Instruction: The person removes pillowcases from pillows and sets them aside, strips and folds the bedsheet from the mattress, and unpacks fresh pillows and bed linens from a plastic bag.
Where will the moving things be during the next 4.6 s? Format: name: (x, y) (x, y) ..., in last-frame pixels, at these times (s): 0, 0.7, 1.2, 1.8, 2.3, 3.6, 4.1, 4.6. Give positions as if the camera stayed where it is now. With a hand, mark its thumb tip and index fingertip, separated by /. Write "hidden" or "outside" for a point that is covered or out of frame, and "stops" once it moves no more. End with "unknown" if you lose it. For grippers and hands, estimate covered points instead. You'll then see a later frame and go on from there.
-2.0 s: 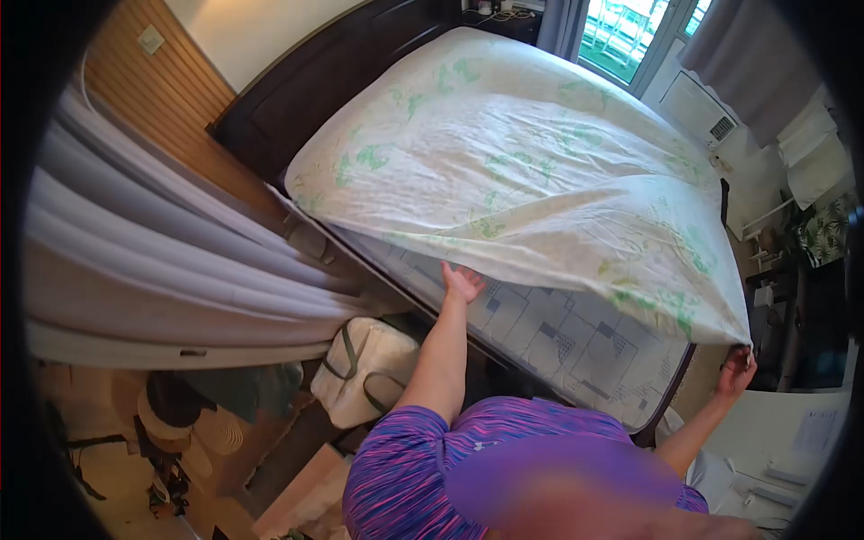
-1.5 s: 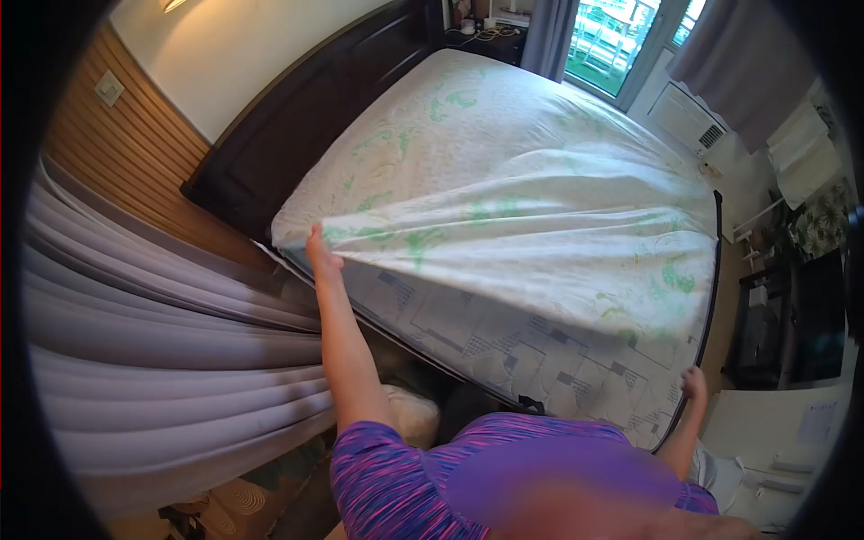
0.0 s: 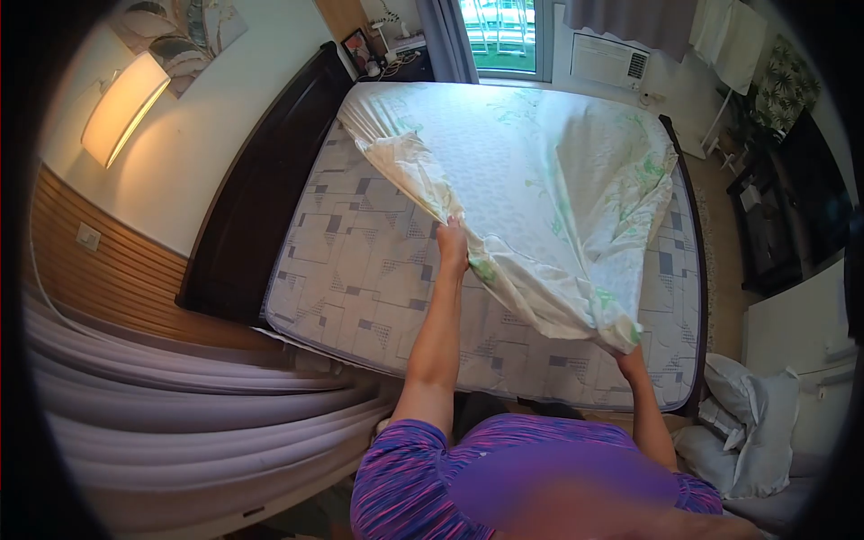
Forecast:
white mattress cover with green print: (533, 196) (585, 181) (590, 203) (701, 294) (668, 346) (609, 488) (564, 463) (548, 375)
left hand: (451, 213)/(459, 212) (450, 155)/(461, 156) (459, 175)/(469, 170) (672, 222)/(671, 218) (639, 363)/(636, 343) (341, 392)/(348, 370) (515, 416)/(521, 406) (512, 341)/(519, 334)
right hand: (612, 338)/(611, 324) (654, 386)/(655, 373) (683, 375)/(686, 364) (764, 440)/(761, 427) (640, 471)/(617, 472) (729, 459)/(724, 454) (679, 537)/(682, 513) (640, 449)/(641, 442)

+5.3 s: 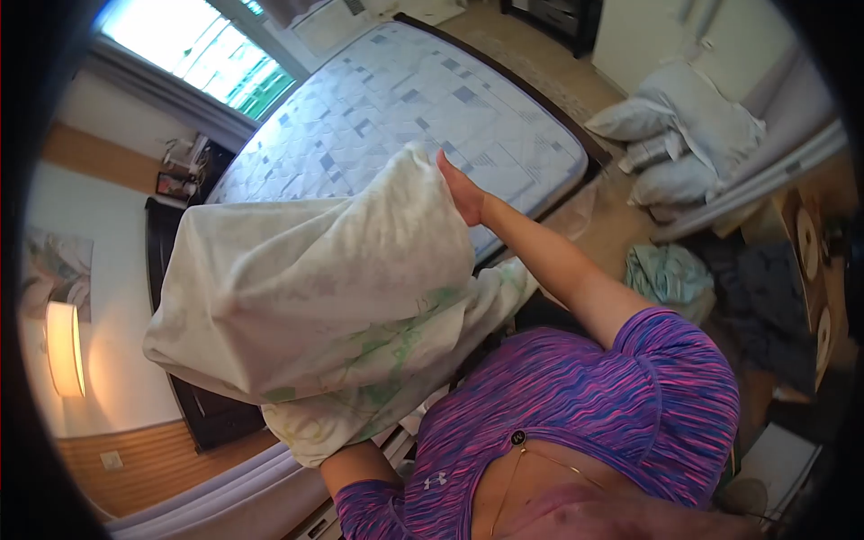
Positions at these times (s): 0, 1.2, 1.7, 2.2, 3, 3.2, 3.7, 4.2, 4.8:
white mattress cover with green print: (331, 297) (666, 265) (620, 319) (519, 392) (582, 189) (615, 143) (495, 73) (347, 51) (448, 171)
left hand: (242, 315)/(260, 292) (251, 224)/(291, 184) (213, 399)/(224, 390) (339, 126)/(349, 127) unknown

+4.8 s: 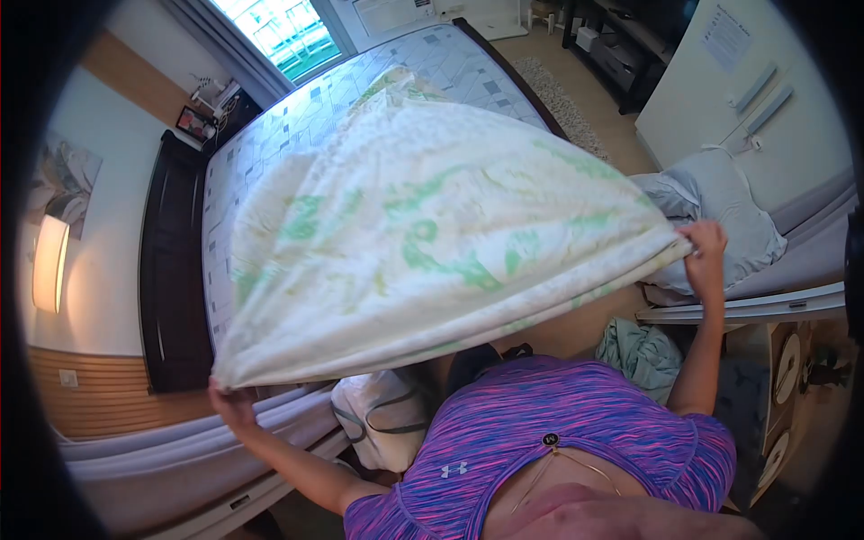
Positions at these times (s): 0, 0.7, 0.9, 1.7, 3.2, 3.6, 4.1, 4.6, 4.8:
white mattress cover with green print: (432, 236) (425, 206) (411, 175) (446, 187) (448, 226) (446, 221) (465, 124) (474, 224) (481, 224)
left hand: (211, 378)/(219, 364) (272, 251)/(282, 251) (271, 189)/(278, 192) (420, 171)/(409, 164) (379, 209)/(375, 218) (451, 210)/(442, 189) (454, 123)/(463, 107) (457, 249)/(464, 251) (454, 234)/(461, 245)
right hand: (687, 243)/(682, 229) (567, 138)/(562, 137) (521, 86)/(529, 74) (485, 239)/(478, 240) (523, 195)/(528, 202) (509, 219)/(526, 224) (454, 133)/(451, 124) (446, 260)/(444, 257) (472, 215)/(478, 204)

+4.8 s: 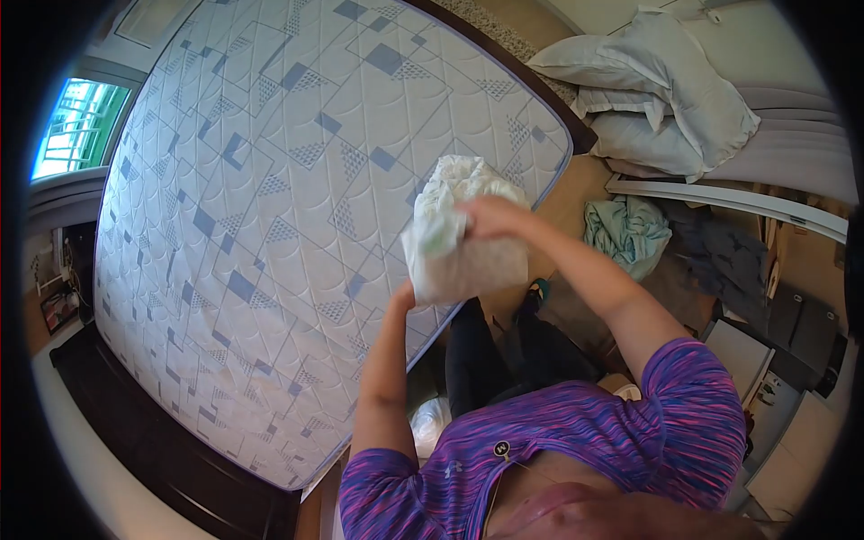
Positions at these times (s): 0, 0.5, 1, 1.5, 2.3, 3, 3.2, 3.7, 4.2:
white mattress cover with green print: (466, 232) (480, 256) (712, 352) (679, 381) (701, 393) hidden hidden hidden hidden
white linens in a clear plastic bag: (431, 425) (431, 425) (431, 425) (431, 425) (431, 425) (431, 425) (431, 425) (431, 425) (467, 408)
left hand: (431, 255)/(441, 256) (395, 276)/(390, 270) (582, 268)/(571, 250) (653, 329)/(657, 311) (498, 358)/(483, 346) (515, 375)/(500, 371) (536, 406)/(524, 404) (485, 460)/(480, 459) (490, 441)/(485, 441)
right hand: (462, 239)/(454, 214) (495, 232)/(497, 226) (711, 374)/(703, 361) (670, 408)/(662, 401) (727, 333)/(730, 333) (547, 298)/(533, 286) (529, 312)/(519, 302) (463, 440)/(458, 434) (444, 433)/(423, 421)

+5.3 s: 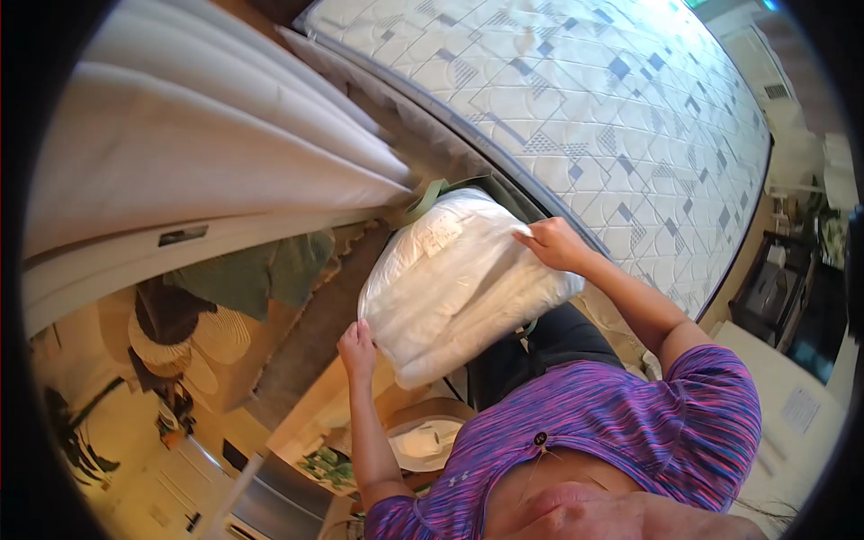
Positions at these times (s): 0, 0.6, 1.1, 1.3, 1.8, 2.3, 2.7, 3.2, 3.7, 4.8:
white linens in a clear plastic bag: (459, 283) (664, 141) (628, 116) (614, 131) (635, 135) (634, 137) (637, 139) (632, 139) (632, 126) (624, 128)
left hand: (362, 317)/(365, 328) outside (622, 186)/(615, 189) (617, 227)/(608, 226) (629, 188)/(645, 164) (613, 193)/(636, 182) (638, 168)/(658, 173) (633, 166)/(652, 175) (645, 153)/(657, 160) (649, 163)/(657, 169)

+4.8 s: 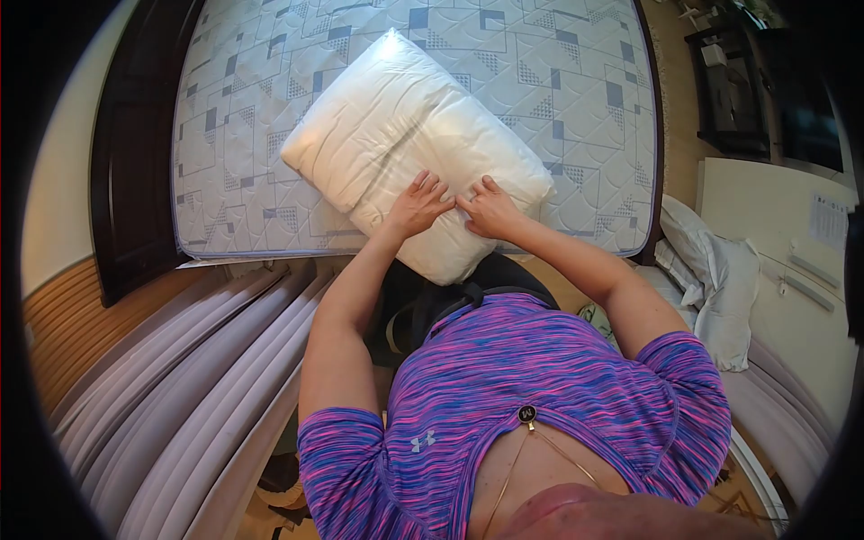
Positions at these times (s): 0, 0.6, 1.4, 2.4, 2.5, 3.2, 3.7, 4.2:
white linens in a clear plastic bag: (416, 155) (418, 156) (407, 151) (378, 140) (373, 137) (379, 129) (374, 127) (382, 129)
left hand: (438, 203)/(452, 198) (394, 223)/(393, 221) (362, 241)/(348, 220) (350, 179)/(345, 170) (350, 181)/(344, 171) (357, 127)/(356, 102) (300, 124)/(302, 116) (265, 143)/(249, 146)
right hand: (474, 217)/(464, 196) (483, 226)/(486, 215) (437, 138)/(437, 136) (366, 90)/(379, 92) (360, 95)/(375, 94) (388, 118)/(385, 115) (408, 93)/(435, 100) (495, 86)/(515, 67)

